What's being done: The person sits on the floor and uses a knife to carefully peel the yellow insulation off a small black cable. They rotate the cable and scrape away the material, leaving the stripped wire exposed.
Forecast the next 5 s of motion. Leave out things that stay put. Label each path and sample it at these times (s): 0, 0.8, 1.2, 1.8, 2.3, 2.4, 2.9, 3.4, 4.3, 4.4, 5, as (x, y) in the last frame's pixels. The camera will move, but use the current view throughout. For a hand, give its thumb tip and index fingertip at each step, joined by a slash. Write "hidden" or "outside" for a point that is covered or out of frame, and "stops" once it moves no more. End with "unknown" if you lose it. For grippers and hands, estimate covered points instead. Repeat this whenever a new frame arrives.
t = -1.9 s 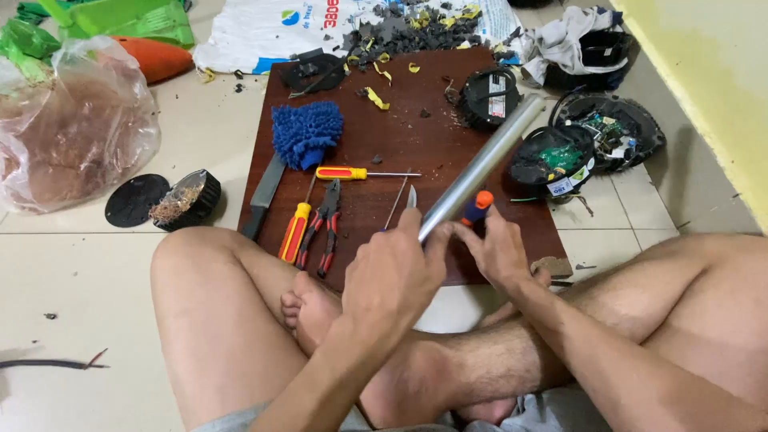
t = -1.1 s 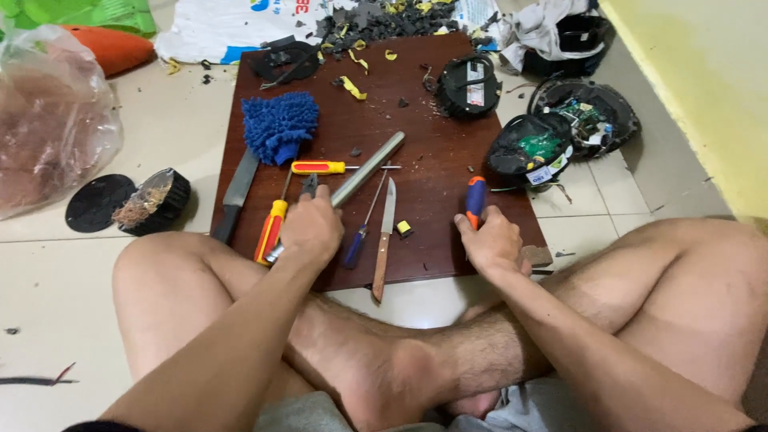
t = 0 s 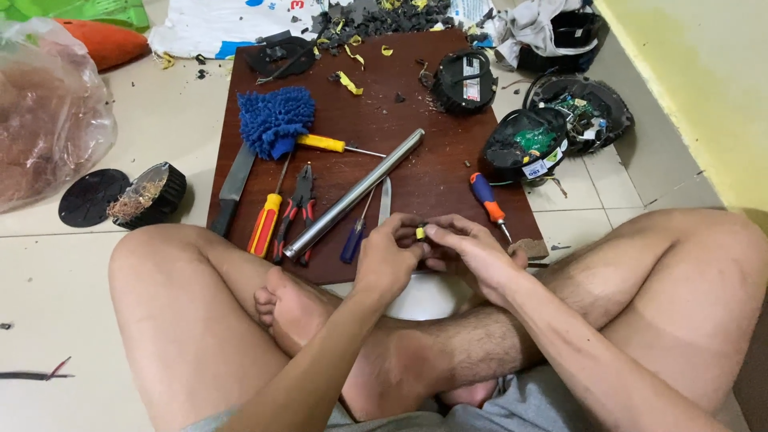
wooden-handled knife: (383, 220) (383, 220) (383, 220) (387, 241) (398, 310) (398, 305) (393, 307) (391, 310) (401, 284) (402, 283) (412, 278)
small black component with yellow insulation: (421, 233) (421, 243) (415, 245) (454, 220) (458, 220) (454, 222) (449, 225) (447, 229) (448, 230) stops
left hand: (425, 251)/(421, 225) (429, 256)/(419, 247) (419, 256)/(410, 245) (395, 222)/(382, 216) (434, 277)/(449, 293) (429, 263)/(441, 286) (428, 267)/(438, 290) (413, 261)/(429, 281) (432, 251)/(430, 229) (438, 251)/(437, 232) (445, 252)/(444, 232)
right hand: (429, 229)/(426, 224) (430, 238)/(430, 244) (423, 244)/(419, 247) (465, 212)/(459, 217) (469, 212)/(456, 218) (466, 214)/(455, 220) (460, 212)/(452, 212) (458, 221)/(448, 220) (462, 226)/(456, 222) (458, 228)/(454, 223) (458, 227)/(451, 228)

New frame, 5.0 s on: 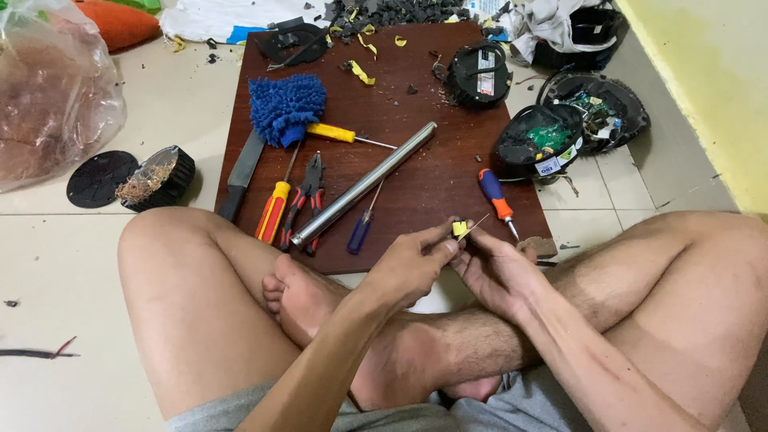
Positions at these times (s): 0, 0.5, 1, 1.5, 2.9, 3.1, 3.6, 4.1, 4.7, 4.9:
wooden-handled knife: (434, 262) (439, 260) (438, 262) (435, 268) (410, 304) (411, 304) (410, 312) (418, 284) stops
small black component with yellow insulation: (460, 228) (464, 225) (461, 228) (464, 225) (461, 224) (459, 224) (446, 241) (444, 252) stops
left hand: (455, 245)/(454, 226) (452, 244)/(457, 229) (455, 244)/(453, 230) (454, 249)/(458, 230) (440, 263)/(434, 268) (438, 263)/(441, 273) (435, 271)/(444, 298) (427, 267)/(432, 272) (437, 271)/(440, 278) (435, 271)/(434, 274)
right hand: (468, 221)/(460, 221) (472, 223)/(466, 226) (470, 224)/(467, 228) (474, 227)/(469, 227) (473, 220)/(467, 213) (474, 219)/(462, 211) (454, 229)/(438, 224) (449, 239)/(443, 239) stops

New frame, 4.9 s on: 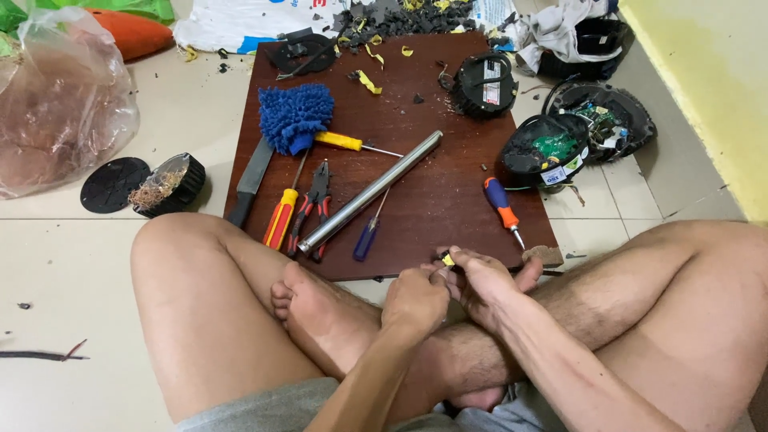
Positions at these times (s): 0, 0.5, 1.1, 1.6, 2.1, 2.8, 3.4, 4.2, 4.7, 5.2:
wooden-handled knife: (426, 290) (420, 293) (422, 294) (420, 295) (408, 315) (416, 304) (418, 301) (413, 306) (412, 305) (408, 313)
small black component with yellow insulation: (448, 259) (447, 261) (449, 262) (450, 261) (454, 257) (447, 261) (451, 264) (450, 263) (450, 262) (466, 237)
left hand: (439, 278)/(438, 281) (442, 282)/(447, 301) (443, 288)/(444, 298) (440, 284)/(443, 298) (423, 268)/(430, 283) (440, 279)/(443, 295) (439, 280)/(443, 293) (433, 274)/(439, 291) (435, 275)/(441, 291) (435, 236)/(438, 248)
right hand: (452, 243)/(447, 249) (454, 247)/(446, 251) (455, 248)/(452, 252) (457, 245)/(446, 249) (462, 246)/(448, 247) (452, 245)/(446, 247) (455, 248)/(448, 256) (455, 247)/(456, 255) (456, 249)/(449, 256) (477, 229)/(467, 230)

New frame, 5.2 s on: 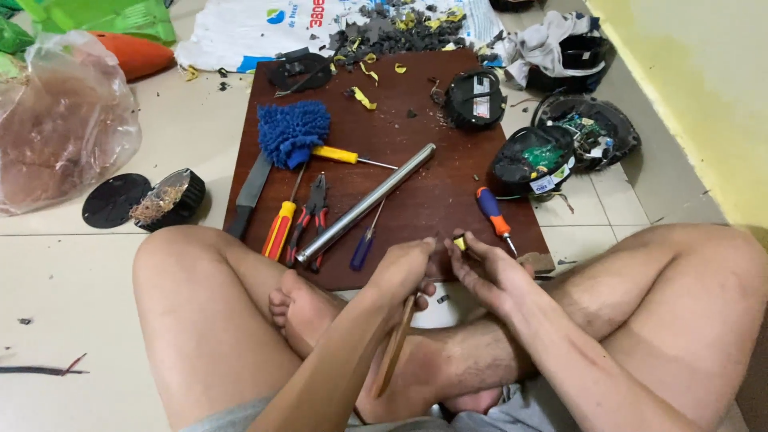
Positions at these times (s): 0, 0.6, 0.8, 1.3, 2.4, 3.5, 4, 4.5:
wooden-handled knife: (406, 317) (430, 276) (427, 272) (425, 272) (420, 268) (422, 272) (415, 274) (425, 273)
left hand: (430, 241)/(433, 253) (450, 247)/(450, 234) (445, 252)/(448, 234) (440, 246)/(448, 231) (438, 251)/(443, 236) (436, 253)/(442, 241) (443, 251)/(440, 235) (447, 251)/(442, 236)
right hand: (471, 235)/(461, 235) (471, 233)/(474, 232) (471, 233)/(471, 231) (469, 236)/(464, 229) (461, 233)/(457, 219) (464, 240)/(461, 232) (469, 234)/(464, 225) (473, 234)/(468, 227)

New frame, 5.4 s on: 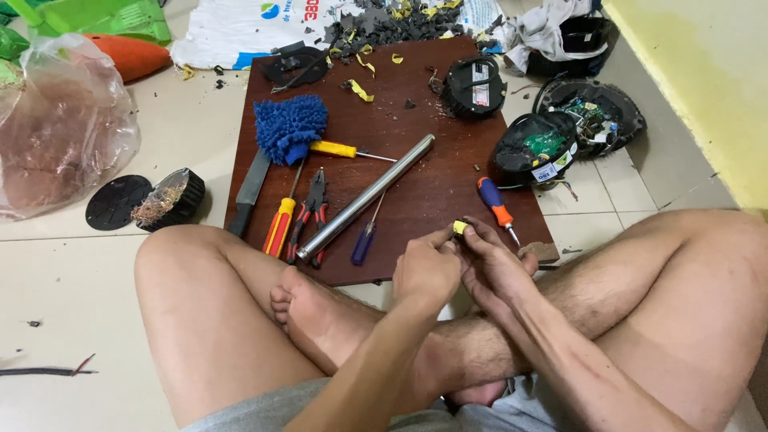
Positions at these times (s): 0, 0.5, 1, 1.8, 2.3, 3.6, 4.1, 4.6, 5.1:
wooden-handled knife: (434, 271) (430, 267) (431, 275) (429, 272) (435, 272) (443, 328) (427, 309) (430, 313) (431, 316)

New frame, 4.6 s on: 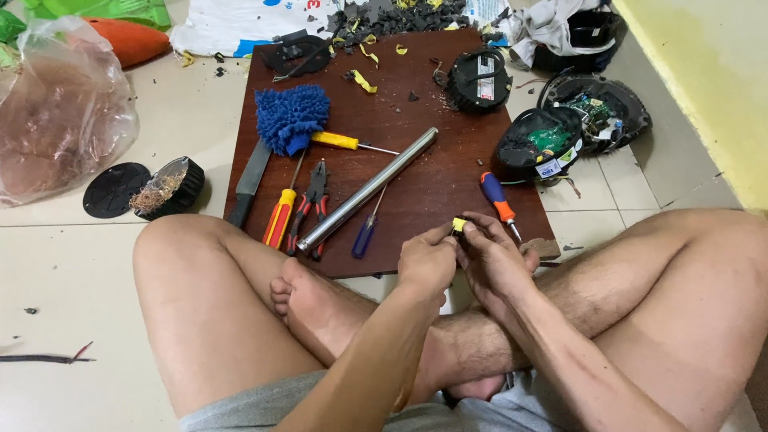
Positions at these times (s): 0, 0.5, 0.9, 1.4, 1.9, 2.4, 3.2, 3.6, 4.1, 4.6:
wooden-handled knife: (430, 310) (431, 313) (428, 281) (442, 298) (460, 324) (443, 323) (474, 323) (459, 326) (459, 322) (424, 311)
right hand: (466, 221)/(465, 210) (460, 223)/(462, 213) (465, 221)/(463, 210) (461, 225)/(465, 213) (462, 229)/(468, 213) (467, 226)/(471, 213) (465, 229)/(472, 212) (463, 229)/(470, 214) (451, 232)/(453, 218) (447, 237)/(449, 225)

